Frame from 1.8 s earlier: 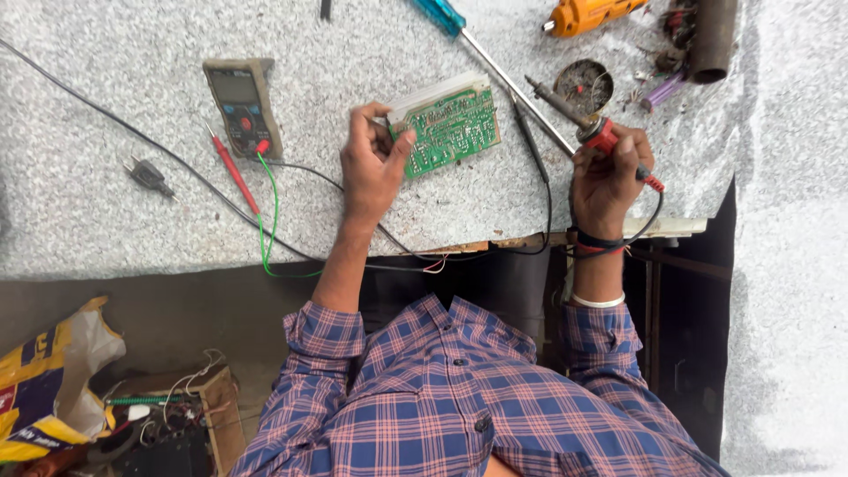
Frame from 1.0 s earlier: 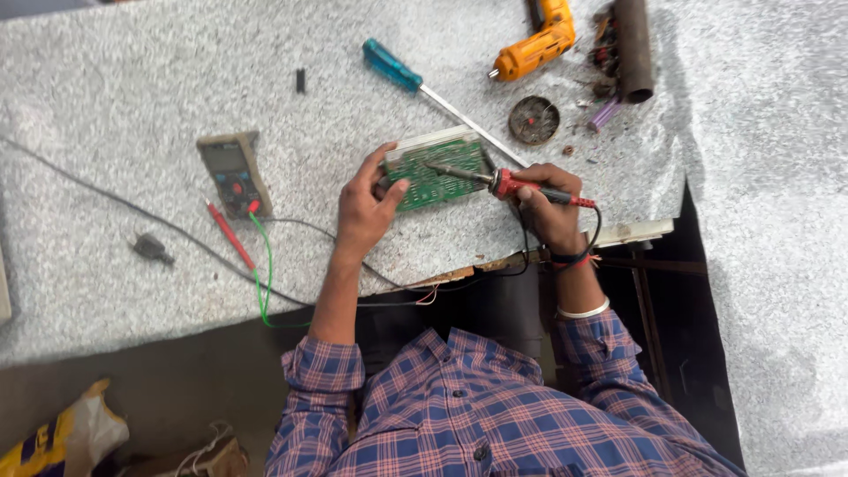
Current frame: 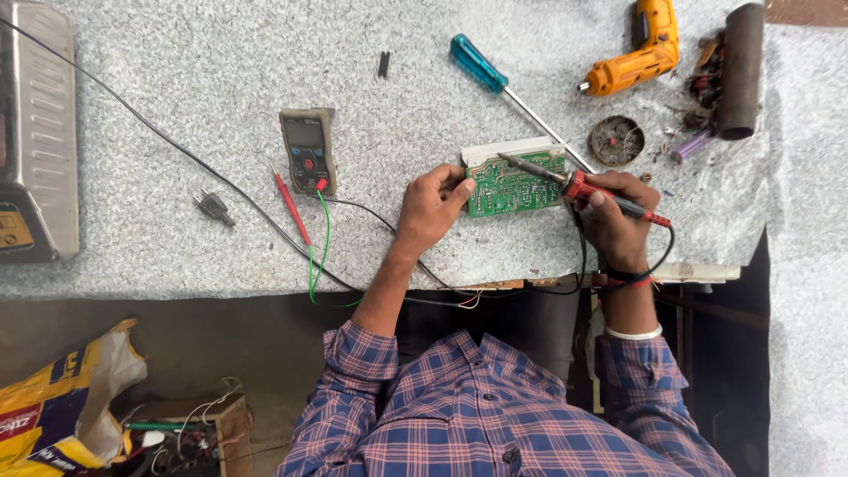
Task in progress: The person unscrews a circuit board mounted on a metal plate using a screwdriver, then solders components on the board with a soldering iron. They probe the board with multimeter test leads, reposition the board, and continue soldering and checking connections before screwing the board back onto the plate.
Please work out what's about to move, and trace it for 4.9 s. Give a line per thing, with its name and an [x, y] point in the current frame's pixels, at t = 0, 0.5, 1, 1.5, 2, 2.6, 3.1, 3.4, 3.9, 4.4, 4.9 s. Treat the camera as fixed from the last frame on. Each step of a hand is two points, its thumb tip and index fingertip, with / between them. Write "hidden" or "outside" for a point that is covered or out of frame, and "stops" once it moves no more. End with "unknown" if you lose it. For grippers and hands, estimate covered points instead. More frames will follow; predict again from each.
green circuit board with metal plate: [515, 180] [510, 177] [504, 176] [471, 192] [478, 201] [479, 188] [478, 189] [484, 189] [489, 185] [504, 188] [504, 189]
red and black soldering iron: [578, 188] [572, 180] [566, 177] [553, 183] [551, 182] [557, 180] [558, 180] [560, 179] [567, 176] stops
left hand: [472, 182]/[469, 180] [479, 194]/[470, 178] [471, 192]/[463, 177] [439, 188]/[448, 175] [437, 198]/[449, 183] [424, 173]/[442, 173] [427, 174]/[442, 173] [432, 176]/[442, 172] [438, 183]/[437, 177] [463, 194]/[462, 186] [463, 193]/[469, 190]
right hand: [592, 197]/[586, 184] [588, 188]/[584, 175] [578, 187]/[574, 173] [567, 192]/[561, 178] [566, 190]/[558, 176] [572, 189]/[563, 176] [572, 191]/[567, 176] [578, 190]/[571, 175] [584, 187]/[578, 173] stops

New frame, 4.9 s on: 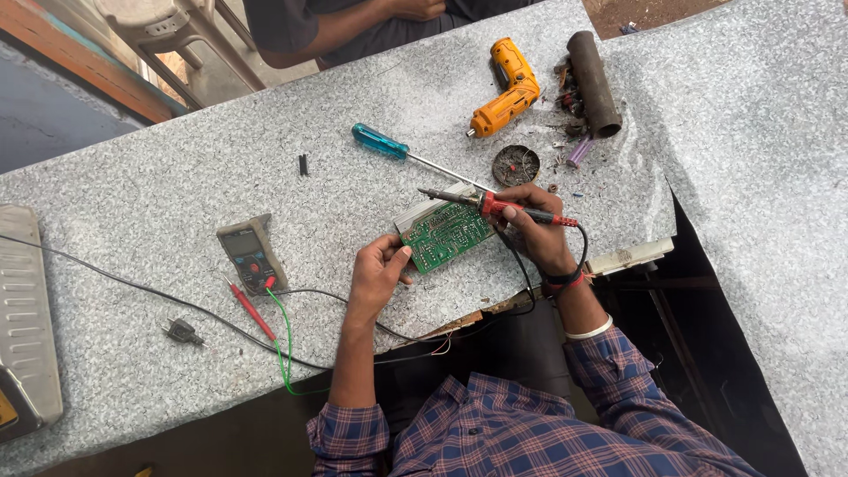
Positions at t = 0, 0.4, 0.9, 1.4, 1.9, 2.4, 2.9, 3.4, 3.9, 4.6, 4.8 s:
green circuit board with metal plate: [444, 233] [445, 232] [436, 232] [430, 232] [422, 230] [409, 225] [410, 234] [398, 244] [404, 237] [398, 226] [400, 227]
red and black soldering iron: [489, 204] [489, 204] [492, 203] [490, 181] [470, 185] [479, 183] [471, 196] stops
left hand: [408, 248]/[414, 243] [411, 250]/[414, 244] [402, 243]/[407, 238] [382, 240]/[403, 236] [380, 236]/[395, 233] [389, 243]/[378, 221] [416, 261]/[371, 206] [394, 239]/[380, 211] [408, 247]/[384, 207] [391, 236]/[382, 204] [396, 241]/[387, 205]
right hand: [505, 211]/[499, 199] [506, 211]/[500, 199] [508, 207]/[501, 196] [501, 210]/[491, 183] [455, 251]/[463, 213] [464, 236]/[469, 204] [467, 243]/[467, 217] [466, 240]/[470, 212] [461, 252]/[463, 217] stops

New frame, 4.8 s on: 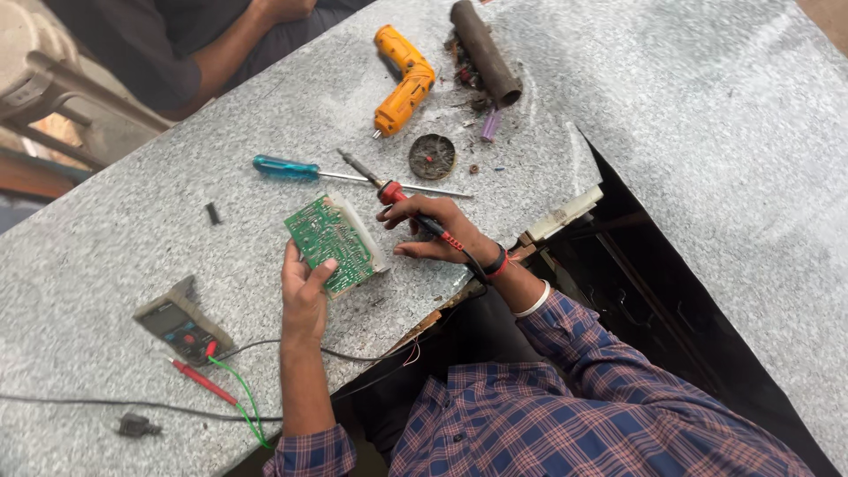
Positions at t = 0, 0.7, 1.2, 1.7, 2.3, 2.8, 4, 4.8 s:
green circuit board with metal plate: [334, 245] [328, 229] [328, 235] [323, 237] [323, 236] [320, 243] [332, 239] [340, 241]
red and black soldering iron: [391, 193] [396, 187] [391, 209] [392, 218] stops
left hand: [333, 261]/[315, 227] [297, 249]/[307, 219] [290, 247]/[310, 219] [285, 245]/[307, 227] [285, 244]/[308, 224] [281, 250]/[303, 231] [304, 252]/[308, 236] [302, 248]/[314, 243]
right hand: [398, 253]/[390, 218] [452, 213]/[405, 189] [434, 226]/[407, 203] [413, 228]/[405, 213] [414, 228]/[404, 216] [410, 234]/[400, 223] stops

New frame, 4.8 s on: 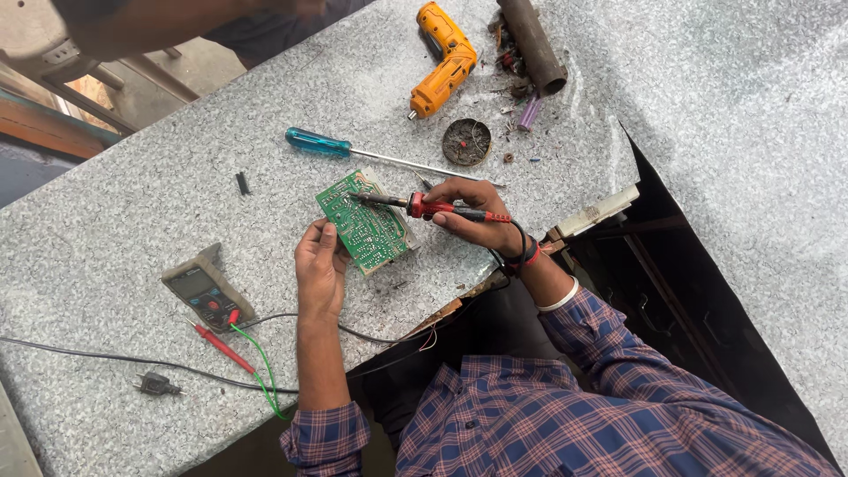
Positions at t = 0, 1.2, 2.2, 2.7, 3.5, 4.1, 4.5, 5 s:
green circuit board with metal plate: [366, 221] [370, 215] [379, 213] [378, 218] [377, 216] [378, 223] [369, 228] [379, 244]
red and black soldering iron: [419, 205] [594, 141] [566, 115] stops
black multimeter test probe: [427, 186] [427, 186] [427, 186] [427, 186] [413, 180] [417, 172] [421, 199] [426, 212]
left hand: [328, 225]/[340, 221] [334, 218]/[343, 216] [353, 218]/[355, 221] [353, 222]/[348, 213] [355, 221]/[348, 214] [353, 223]/[349, 212] [366, 225]/[348, 205] [366, 225]/[356, 211]
right hand: [437, 219]/[428, 203] [604, 148]/[605, 141] [616, 105]/[613, 97] [479, 198]/[471, 191] [471, 178]/[469, 160] [460, 150]/[446, 142] [429, 172]/[415, 174] [406, 206]/[396, 207]

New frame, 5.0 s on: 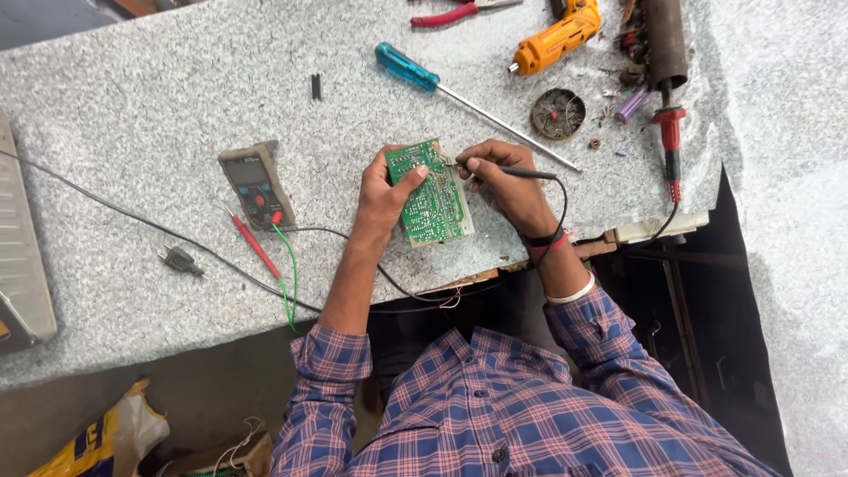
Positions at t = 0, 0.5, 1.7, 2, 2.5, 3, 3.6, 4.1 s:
green circuit board with metal plate: [429, 193] [426, 189] [435, 191] [432, 190] [423, 188] [424, 184] [448, 193] [447, 194]
black multimeter test probe: [514, 171] [507, 181] [487, 174] [487, 170] [474, 182] [481, 179] [502, 180] [502, 182]
left hand: [424, 170]/[416, 154] [423, 172]/[410, 142] [433, 181]/[427, 182] [433, 182]/[427, 179] [425, 180]/[419, 175] [428, 175]/[423, 167] [454, 182]/[442, 174] [452, 184]/[443, 175]
right hand: [472, 163]/[461, 161] [465, 179]/[458, 167] [448, 192]/[444, 169] [447, 190]/[444, 169] [442, 191]/[437, 169] [447, 185]/[439, 165] [463, 190]/[457, 175] [461, 190]/[458, 175]

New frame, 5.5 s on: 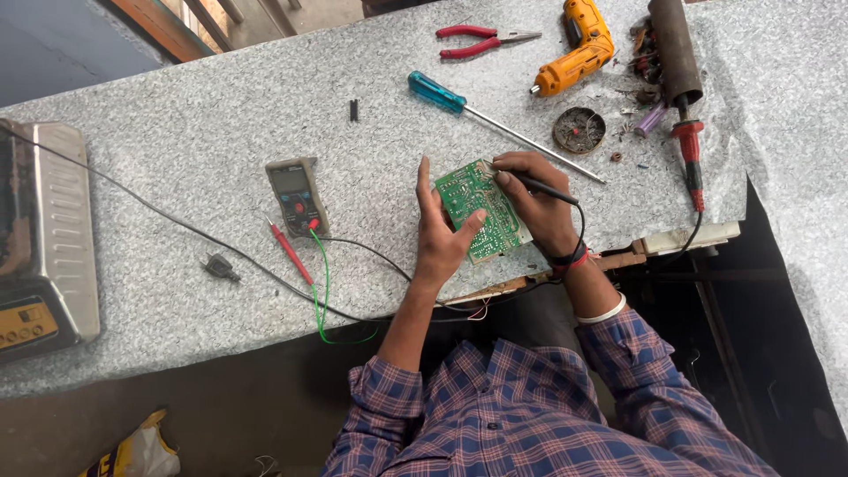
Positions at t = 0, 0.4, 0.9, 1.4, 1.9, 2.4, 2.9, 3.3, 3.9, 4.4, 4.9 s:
left hand: [482, 213]/[426, 159] [480, 206]/[438, 155] [475, 203]/[444, 158] [466, 181]/[456, 164] [472, 178]/[453, 172] [470, 176]/[454, 172] [472, 175]/[462, 165] [464, 166]/[462, 170] stops

